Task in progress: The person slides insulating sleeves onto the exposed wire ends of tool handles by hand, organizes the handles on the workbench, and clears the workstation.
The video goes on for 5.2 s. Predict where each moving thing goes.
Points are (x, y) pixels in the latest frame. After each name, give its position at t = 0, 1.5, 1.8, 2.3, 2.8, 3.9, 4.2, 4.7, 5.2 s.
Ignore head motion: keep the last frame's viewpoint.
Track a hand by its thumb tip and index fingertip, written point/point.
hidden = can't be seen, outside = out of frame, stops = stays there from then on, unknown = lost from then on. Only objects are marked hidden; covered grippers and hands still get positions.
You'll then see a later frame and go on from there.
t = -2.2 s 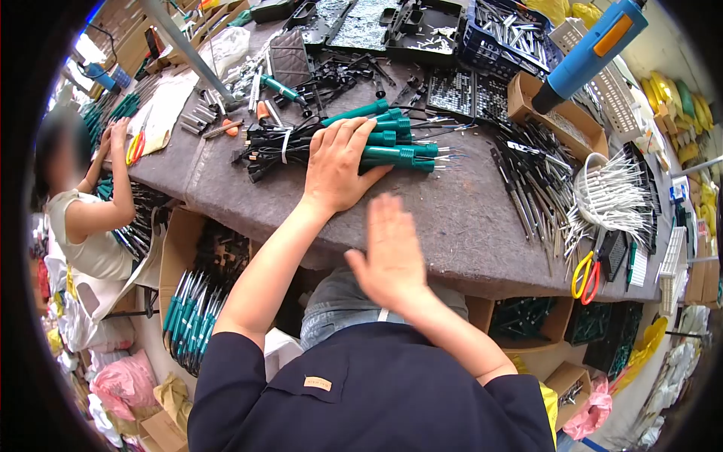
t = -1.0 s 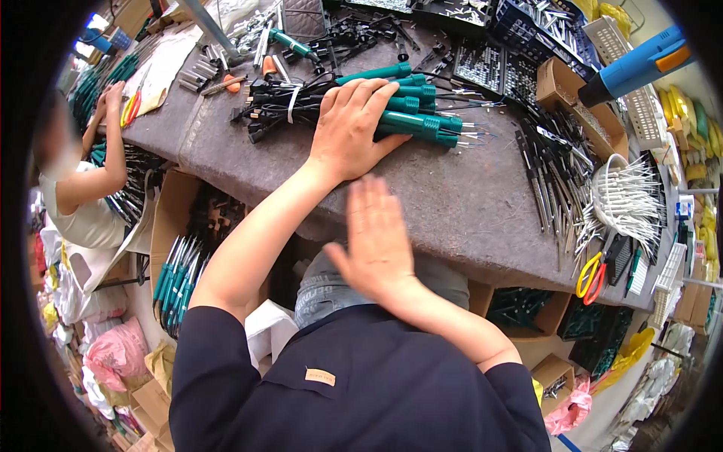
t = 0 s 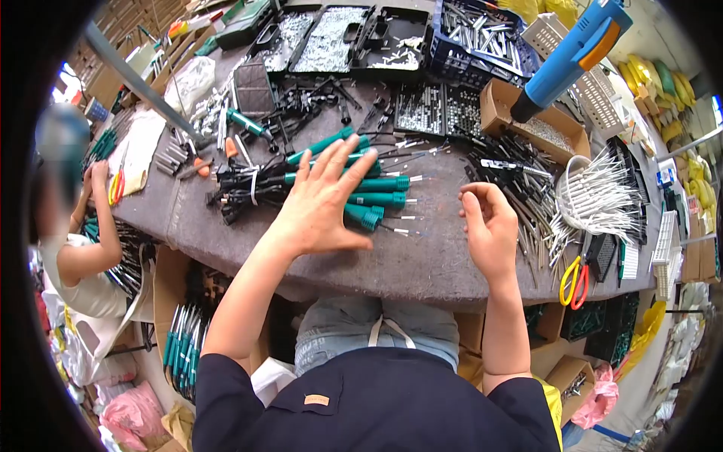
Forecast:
left hand: (366, 238)/(370, 151) (380, 145)/(378, 132) (381, 143)/(378, 131) (382, 144)/(377, 134) (381, 149)/(378, 140) (382, 179)/(391, 152) (376, 150)/(379, 119) (377, 153)/(383, 123) (379, 154)/(383, 125)
right hand: (467, 193)/(464, 193) (409, 168)/(404, 164) (396, 170)/(394, 170) (424, 147)/(419, 149) (404, 153)/(398, 150) (408, 162)/(413, 152) (413, 167)/(418, 158) (386, 195)/(382, 188) (426, 168)/(425, 170)

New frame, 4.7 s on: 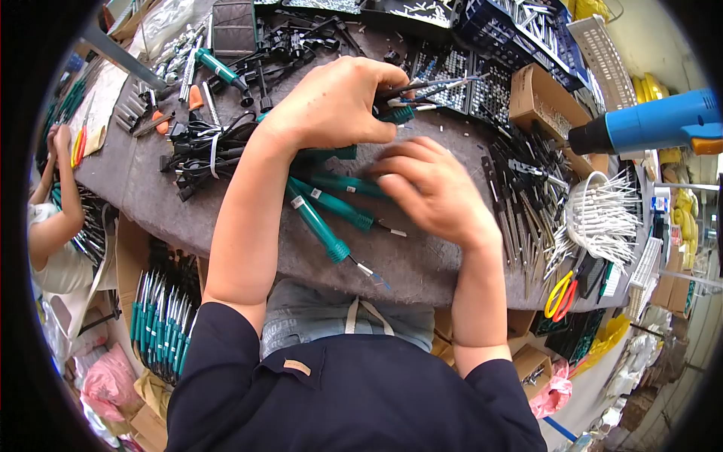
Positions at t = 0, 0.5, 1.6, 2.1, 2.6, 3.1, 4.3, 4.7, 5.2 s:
tied bundle of green tool handles with black cords: (296, 151) (303, 151) (301, 153) (305, 152) (306, 158) (308, 162) (311, 163) (310, 161) (309, 155)
left hand: (385, 126)/(398, 87) (388, 128)/(398, 90) (388, 135)/(397, 105) (385, 135)/(400, 103) (392, 149)/(403, 110) (392, 147)/(403, 105) (397, 153)/(405, 117) (397, 156)/(405, 117) (395, 150)/(406, 114)
right hand: (388, 183)/(382, 171) (444, 156)/(440, 156) (452, 217)/(438, 196) (436, 205)/(409, 176) (466, 234)/(464, 202) (460, 313)/(474, 277) (457, 329)/(492, 303) (493, 271)/(499, 268) (486, 252)/(496, 258)

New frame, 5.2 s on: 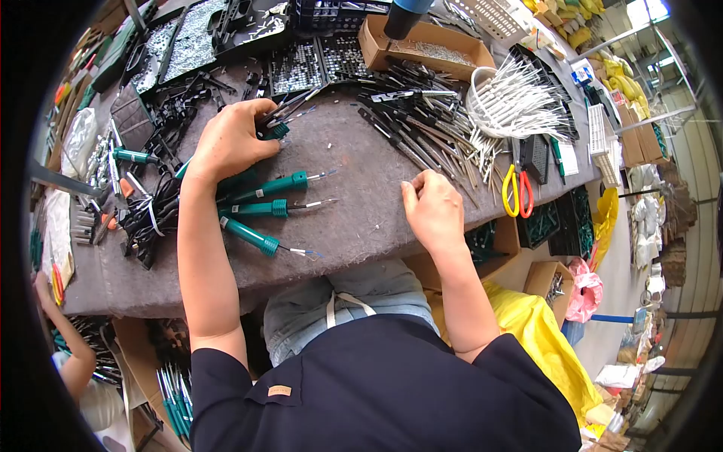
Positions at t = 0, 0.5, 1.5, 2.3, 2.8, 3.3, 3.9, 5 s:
right hand: (405, 185)/(419, 185) (412, 182)/(421, 179) (397, 201)/(398, 192) (397, 196)/(390, 188) (390, 225)/(388, 220) (426, 269)/(430, 263) (432, 227)/(435, 227) (433, 226)/(435, 216)

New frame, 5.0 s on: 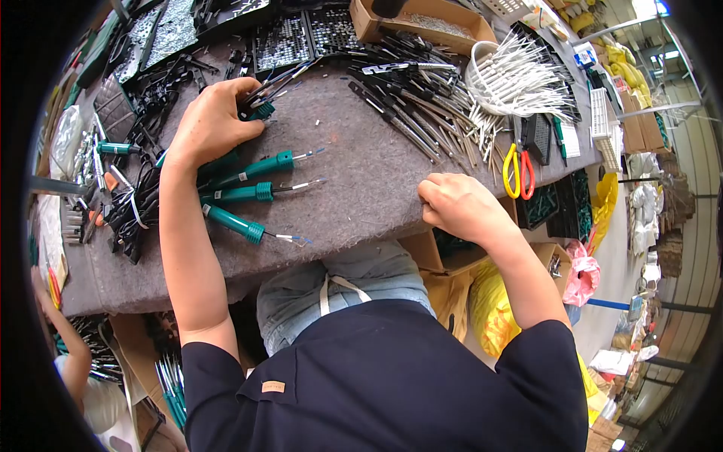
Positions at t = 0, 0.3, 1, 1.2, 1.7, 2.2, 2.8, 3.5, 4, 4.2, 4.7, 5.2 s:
right hand: (429, 207)/(432, 197) (427, 201)/(426, 197) (460, 188)/(462, 183) (446, 181)/(446, 180) (436, 171)/(442, 174) (432, 244)/(438, 235) (428, 163)/(435, 164) (436, 198)/(440, 188) (416, 198)/(418, 194) (374, 188)/(383, 181) (352, 187)/(359, 180) (380, 229)/(386, 226)

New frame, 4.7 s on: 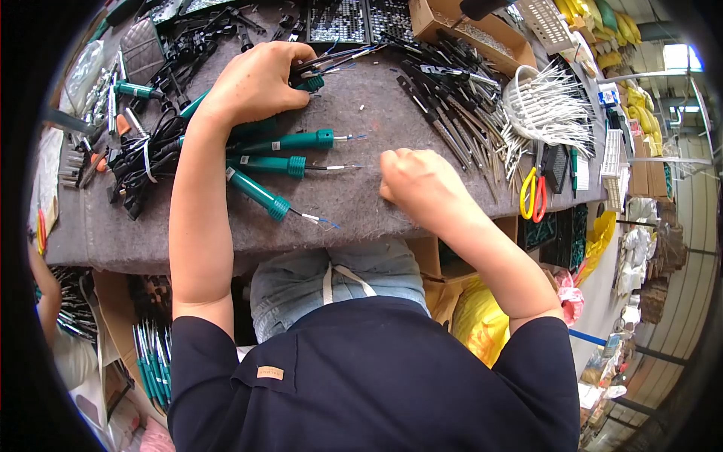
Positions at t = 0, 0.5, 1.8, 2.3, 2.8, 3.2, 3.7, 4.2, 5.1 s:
tied bundle of green tool handles with black cords: (235, 133) (234, 131) (232, 130) (231, 127) (230, 127) (233, 121) (215, 120) stops
green tool handle with exposed wires: (258, 193) (258, 193) (258, 193) (258, 193) (258, 193) (258, 193) (243, 178) (263, 141) (251, 156)
left hand: (297, 94)/(300, 66) (296, 92)/(299, 68) (298, 93)/(308, 59) (297, 94)/(305, 59) (296, 92)/(303, 60) (322, 81)/(313, 30) (307, 218)/(312, 201) (320, 130)/(314, 120) (321, 55)/(319, 46)
right hand: (386, 180)/(396, 174) (405, 226)/(413, 224) (404, 253)/(410, 252) (371, 275)/(370, 254) (398, 253)/(401, 242) (383, 239)/(391, 229) (414, 246)/(403, 211) (344, 129)/(347, 117) (352, 110)/(358, 87)

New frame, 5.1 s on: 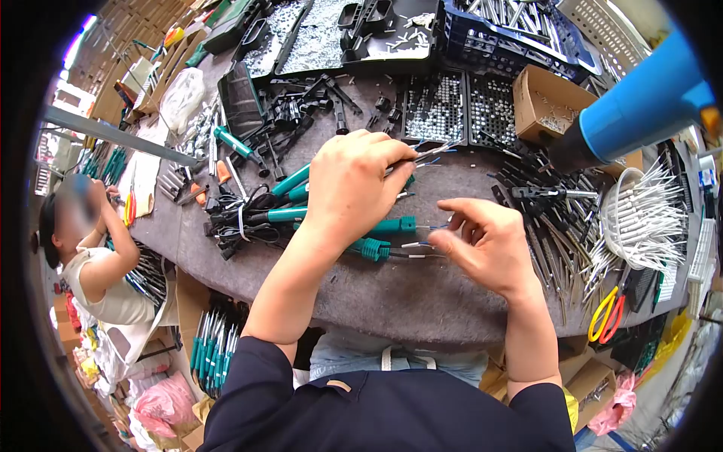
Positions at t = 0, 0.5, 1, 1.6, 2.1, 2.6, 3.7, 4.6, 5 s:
green tool handle with exposed wires: (316, 209) (338, 207) (317, 195) (294, 189) (304, 189) (326, 194) stops
small white insulating sleeve: hidden hidden hidden hidden (370, 36) (459, 159) (447, 169) (445, 175) (444, 176)
left hand: (408, 168)/(408, 156) (426, 225)/(428, 216) (390, 166)/(397, 154) (361, 151)/(369, 146) (372, 146)/(375, 143) (411, 175)/(407, 172) (413, 188)/(410, 188) (406, 171)/(408, 168) (406, 171)/(406, 168)
right hand: (432, 235)/(445, 205) (444, 221)/(445, 217) (419, 140)/(422, 106) (399, 42)/(396, 40) (371, 41)/(368, 38) (457, 161)/(455, 151) (443, 171)/(441, 158) (431, 180)/(439, 164) (422, 183)/(441, 164)

